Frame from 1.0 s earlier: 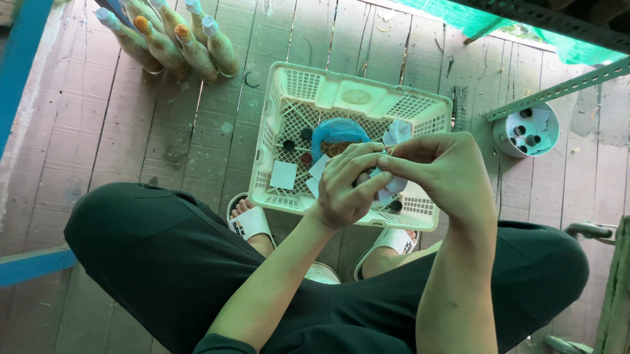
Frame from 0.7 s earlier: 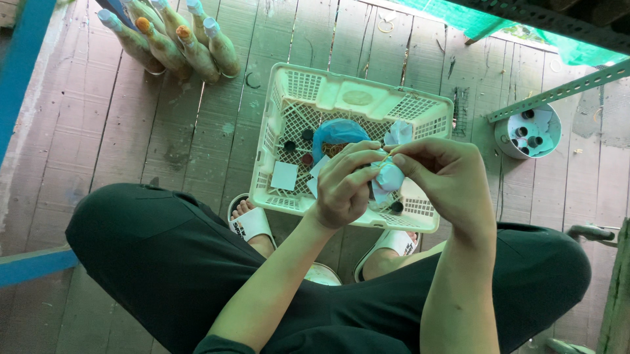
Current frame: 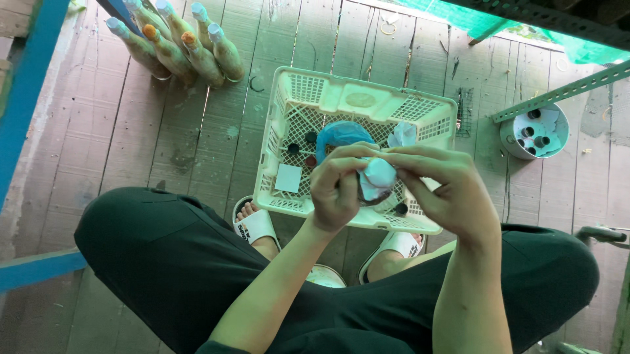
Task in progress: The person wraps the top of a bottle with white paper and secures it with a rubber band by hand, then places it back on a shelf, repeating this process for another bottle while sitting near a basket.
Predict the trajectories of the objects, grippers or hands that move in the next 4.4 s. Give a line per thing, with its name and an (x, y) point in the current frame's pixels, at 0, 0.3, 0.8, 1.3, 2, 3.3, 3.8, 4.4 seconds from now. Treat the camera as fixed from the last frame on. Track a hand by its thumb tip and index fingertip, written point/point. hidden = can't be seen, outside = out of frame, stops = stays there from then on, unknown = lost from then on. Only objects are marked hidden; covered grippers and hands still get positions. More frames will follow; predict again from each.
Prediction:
glass bottle with brown contents: (374, 191) (364, 185) (359, 185) (353, 185) (351, 179) (346, 175) (352, 173) (351, 171)
white paper wrap: (377, 177) (366, 167) (359, 171) (354, 165) (353, 159) stops
yellow rubber band: (379, 154) (368, 146) (362, 144) (356, 141) (392, 154) (369, 187) (367, 193) (366, 188)
left hand: (350, 159)/(369, 166) (338, 150)/(359, 150) (331, 156)/(356, 153) (327, 153)/(351, 149) (368, 170)/(351, 144) (367, 165)/(353, 139) (368, 163)/(355, 140) (365, 162)/(356, 144)
right hand: (396, 168)/(378, 159) (370, 176)/(366, 150) (375, 161)/(364, 152) (365, 169)/(359, 146) (391, 187)/(397, 182) (361, 213)/(362, 187) (370, 237)/(358, 228) (340, 240)/(355, 229)

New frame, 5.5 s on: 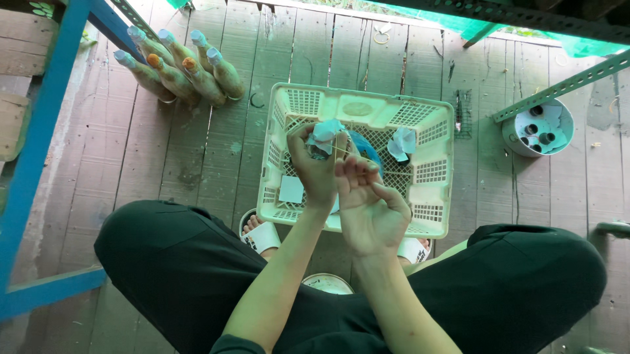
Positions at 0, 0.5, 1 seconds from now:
glass bottle with brown contents: (326, 150) (329, 157) (337, 161)
white paper wrap: (327, 133) (333, 141) (342, 146)
yellow rubber band: (341, 150) (363, 148) hidden
left hand: (345, 134)/(315, 127) (354, 147)/(320, 137) (334, 148)/(339, 140)
right hand: (373, 189)/(376, 168) (349, 153)/(362, 133) (336, 155)/(353, 136)

